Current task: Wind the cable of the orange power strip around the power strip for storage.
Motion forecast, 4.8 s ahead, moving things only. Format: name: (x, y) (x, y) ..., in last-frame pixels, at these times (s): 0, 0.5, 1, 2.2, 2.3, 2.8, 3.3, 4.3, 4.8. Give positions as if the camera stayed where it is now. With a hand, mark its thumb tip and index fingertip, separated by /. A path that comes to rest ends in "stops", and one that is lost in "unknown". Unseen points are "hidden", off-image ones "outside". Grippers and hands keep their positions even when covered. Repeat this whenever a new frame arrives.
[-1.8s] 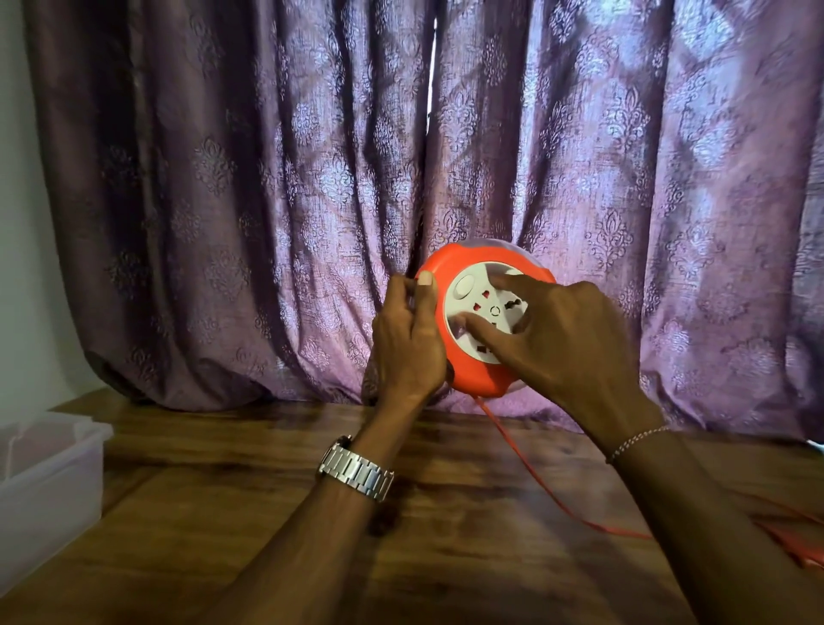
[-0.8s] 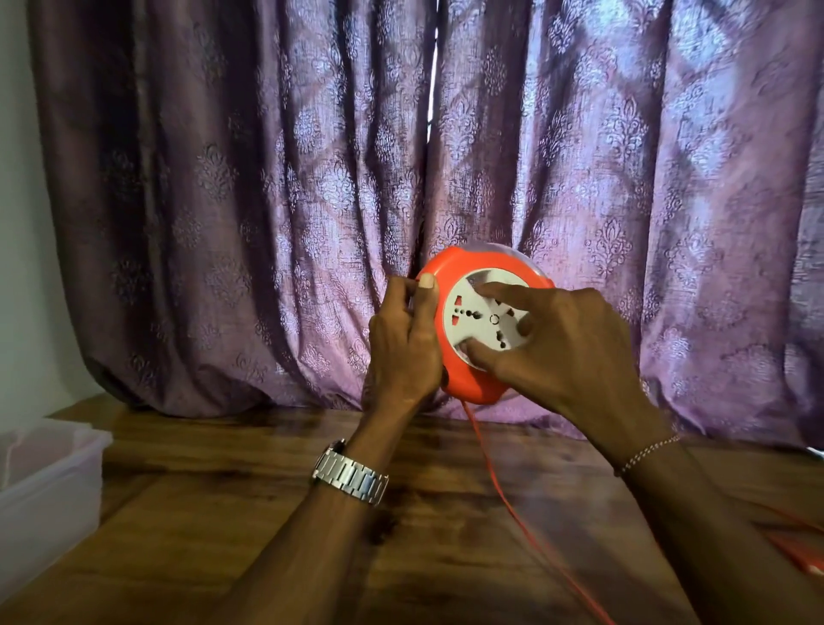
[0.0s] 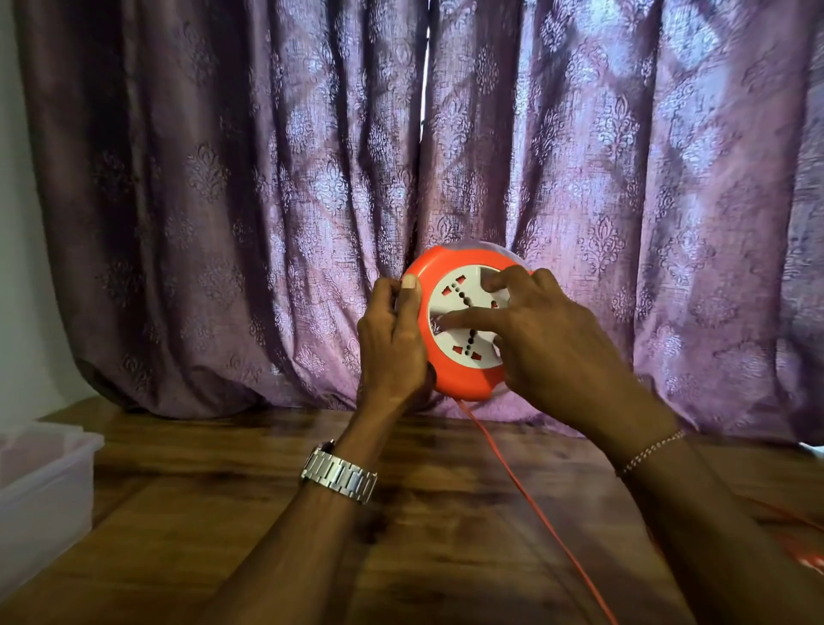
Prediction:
right hand: (497, 355)/(442, 315) (451, 323)/(487, 278) (504, 354)/(448, 324) (494, 358)/(446, 337) (493, 356)/(449, 333) (449, 333)/(474, 269) (513, 356)/(456, 340) (489, 330)/(469, 307) (493, 353)/(451, 304)

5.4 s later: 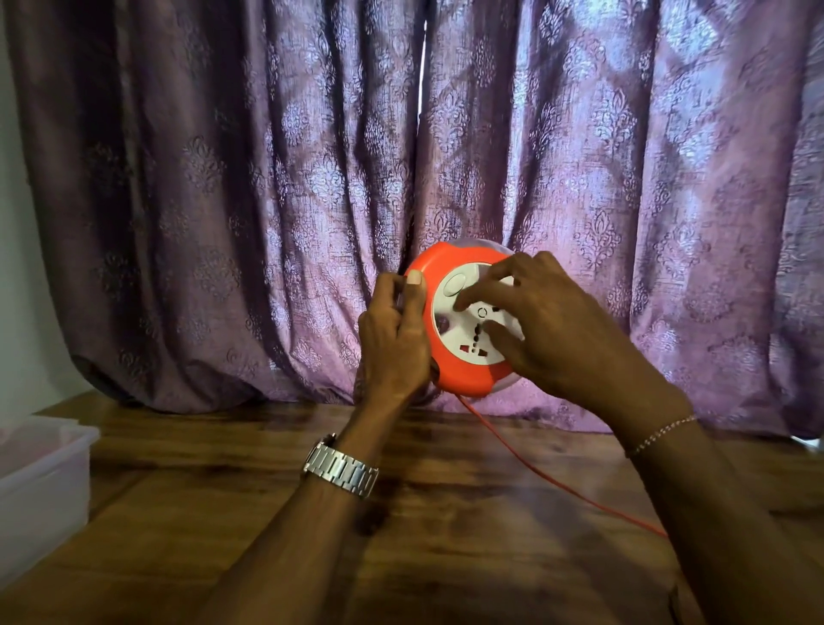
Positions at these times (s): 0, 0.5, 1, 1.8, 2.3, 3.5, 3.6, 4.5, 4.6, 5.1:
right hand: (491, 325)/(460, 299) (496, 336)/(444, 312) (450, 320)/(482, 274) (493, 346)/(448, 303) (483, 301)/(498, 287) (473, 321)/(479, 290) (496, 336)/(455, 305) (450, 338)/(472, 276) (447, 323)/(482, 278) (493, 335)/(445, 301)

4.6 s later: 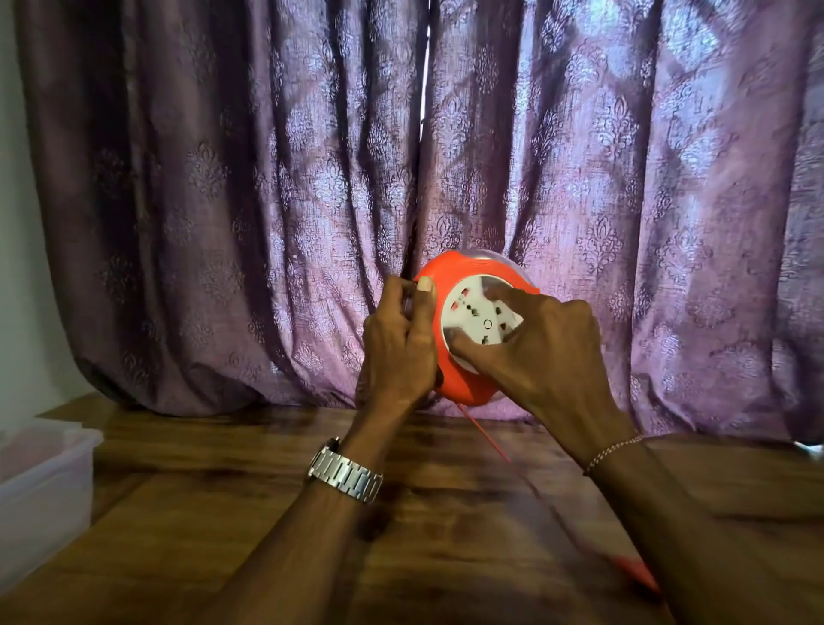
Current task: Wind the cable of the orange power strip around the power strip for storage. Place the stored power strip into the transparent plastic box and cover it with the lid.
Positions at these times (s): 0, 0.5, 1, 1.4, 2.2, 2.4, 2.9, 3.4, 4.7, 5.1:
round orange power strip with cable: (483, 326) (474, 318) (483, 319) (471, 317) (482, 323) (485, 324) (476, 319) (479, 332) (329, 377) (117, 401)
transparent plastic box with red latches: (35, 499) (35, 499) (35, 499) (35, 499) (35, 499) (35, 499) (35, 499) (35, 499) (35, 499) outside
left hand: (424, 278)/(424, 303) (411, 272)/(413, 304) (419, 272)/(422, 300) (410, 272)/(414, 305) (424, 273)/(426, 298) (427, 274)/(429, 297) (418, 271)/(421, 299) (425, 277)/(423, 305) (212, 342)/(236, 364) outside
right hand: (450, 329)/(485, 283) (495, 341)/(448, 306) (462, 323)/(480, 274) (507, 350)/(452, 319) (453, 335)/(480, 276) (455, 323)/(493, 281) (506, 349)/(452, 323) (487, 359)/(456, 304) (378, 319)/(380, 344) (203, 330)/(220, 363)

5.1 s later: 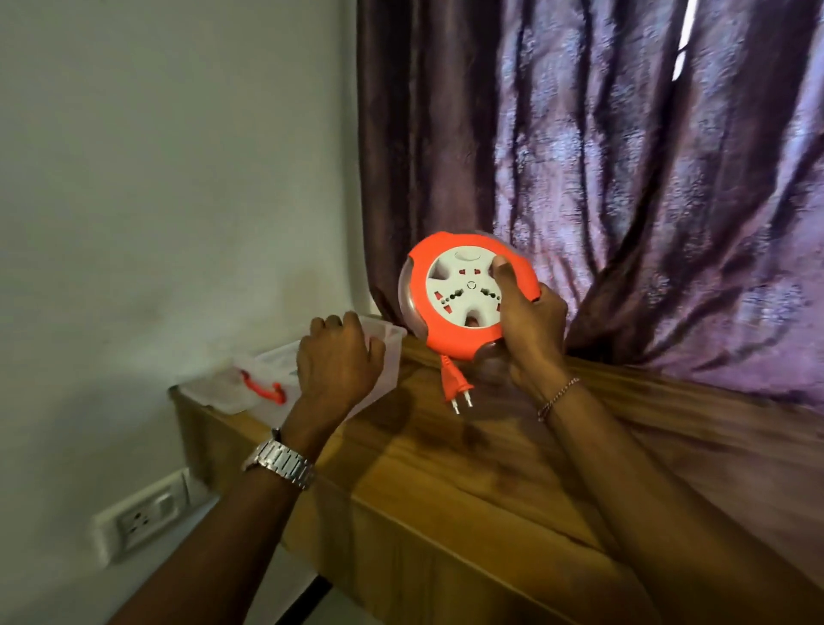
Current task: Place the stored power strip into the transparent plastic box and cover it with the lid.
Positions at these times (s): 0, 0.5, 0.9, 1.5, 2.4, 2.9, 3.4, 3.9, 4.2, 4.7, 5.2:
round orange power strip with cable: (467, 291) (464, 295) (570, 303) (768, 313) (662, 421) (656, 426) (663, 427) stops
transparent plastic box with red latches: (322, 380) (362, 380) (478, 393) (657, 440) (669, 444) stops
transparent plastic lid: (229, 387) (229, 387) (229, 387) (229, 387) (229, 387) (229, 387) (229, 387) (229, 387) (251, 360) (289, 327) (435, 295)
left hand: (375, 331)/(355, 330) (386, 367)/(352, 378) (512, 385)/(467, 391) (702, 428)/(631, 414) (668, 411)/(641, 365) (672, 405)/(647, 359) (517, 377)/(482, 332) (298, 379)/(255, 367) (247, 382)/(199, 388) (247, 321)/(209, 333) (350, 276)/(398, 303)
right hand: (498, 258)/(495, 285) (488, 265)/(486, 290) (599, 271)/(592, 289) (809, 270)/(799, 296) (662, 391)/(661, 390) (658, 389)/(716, 405) (515, 327)/(529, 325) (330, 356)/(337, 343) (296, 358)/(299, 345) (351, 288)/(349, 314) (518, 259)/(508, 273)

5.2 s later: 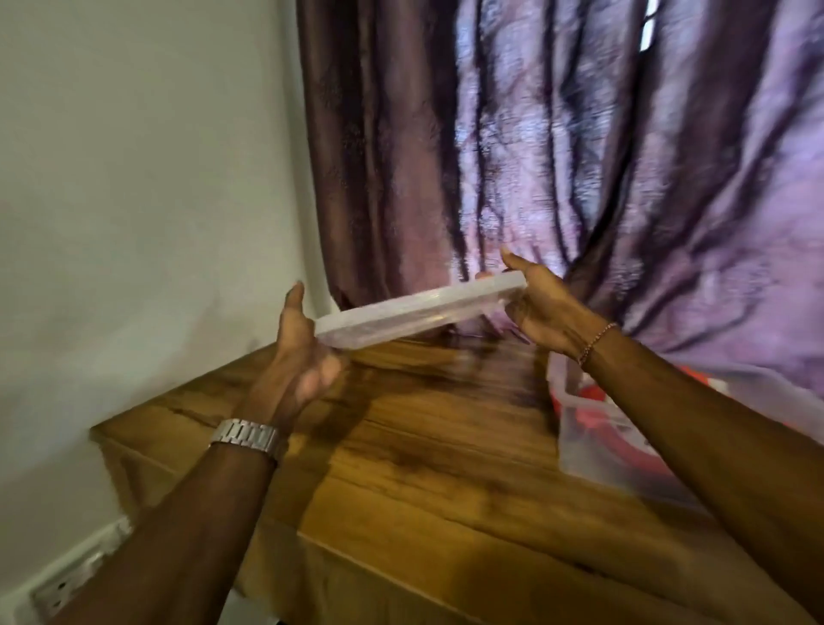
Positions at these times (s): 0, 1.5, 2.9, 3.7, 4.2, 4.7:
round orange power strip with cable: (650, 419) (650, 419) (650, 419) (619, 412) (430, 391) (274, 382)
transparent plastic box with red latches: (676, 436) (676, 436) (676, 436) (633, 428) (443, 403) (283, 397)
transparent plastic lid: (420, 311) (698, 394) (710, 393) (660, 382) (440, 362) (259, 357)
left hand: (310, 280)/(368, 308) (567, 364)/(577, 368) (578, 363)/(561, 372) (545, 371)/(564, 352) (360, 356)/(346, 365) (202, 356)/(189, 387)
right hand: (500, 251)/(490, 267) (797, 379)/(783, 398) (781, 374)/outside (735, 374)/(745, 391) (507, 347)/(509, 354) (334, 321)/(347, 319)

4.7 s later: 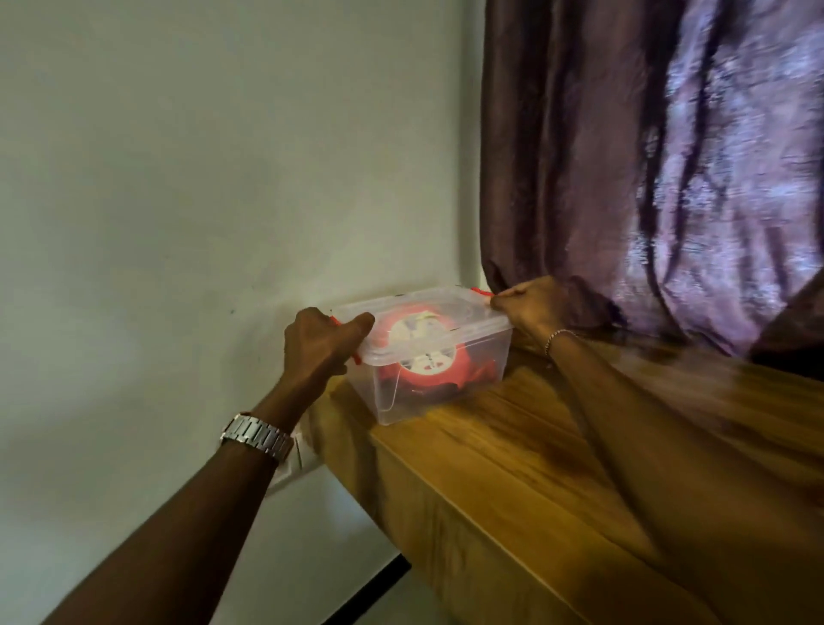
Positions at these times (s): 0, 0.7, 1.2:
round orange power strip with cable: (424, 348) (360, 329) (353, 327)
transparent plastic box with red latches: (430, 363) (363, 342) (356, 341)
transparent plastic lid: (417, 321) (352, 305) (346, 304)
left hand: (368, 313)/(355, 339) (311, 302)/(300, 328) (303, 299)/(290, 324)
right hand: (486, 296)/(498, 295) (413, 277)/(432, 281) (406, 276)/(425, 280)

